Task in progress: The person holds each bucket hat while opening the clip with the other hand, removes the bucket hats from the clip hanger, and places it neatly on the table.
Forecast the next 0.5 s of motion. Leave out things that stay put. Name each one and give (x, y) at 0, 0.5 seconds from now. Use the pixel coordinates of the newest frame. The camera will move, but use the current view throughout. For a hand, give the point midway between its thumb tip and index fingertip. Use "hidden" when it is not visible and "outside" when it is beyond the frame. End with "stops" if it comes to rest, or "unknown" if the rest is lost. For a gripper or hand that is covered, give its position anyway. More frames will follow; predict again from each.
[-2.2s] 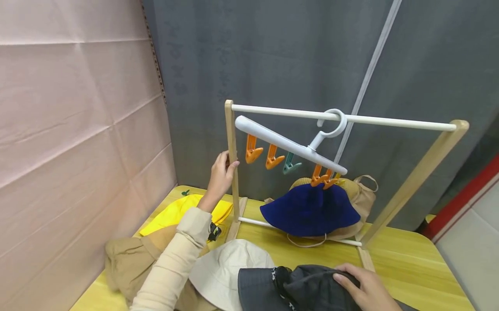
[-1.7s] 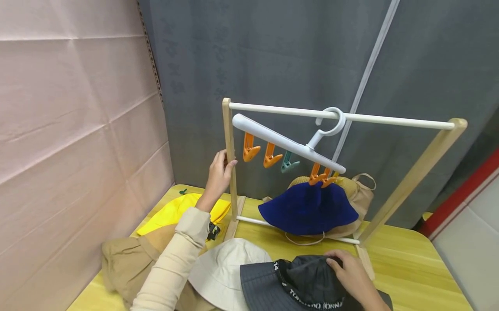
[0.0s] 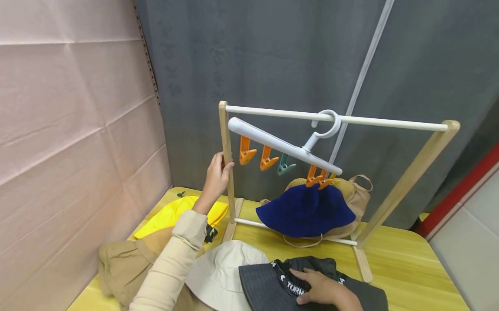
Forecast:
right hand: (292, 287) (332, 190)

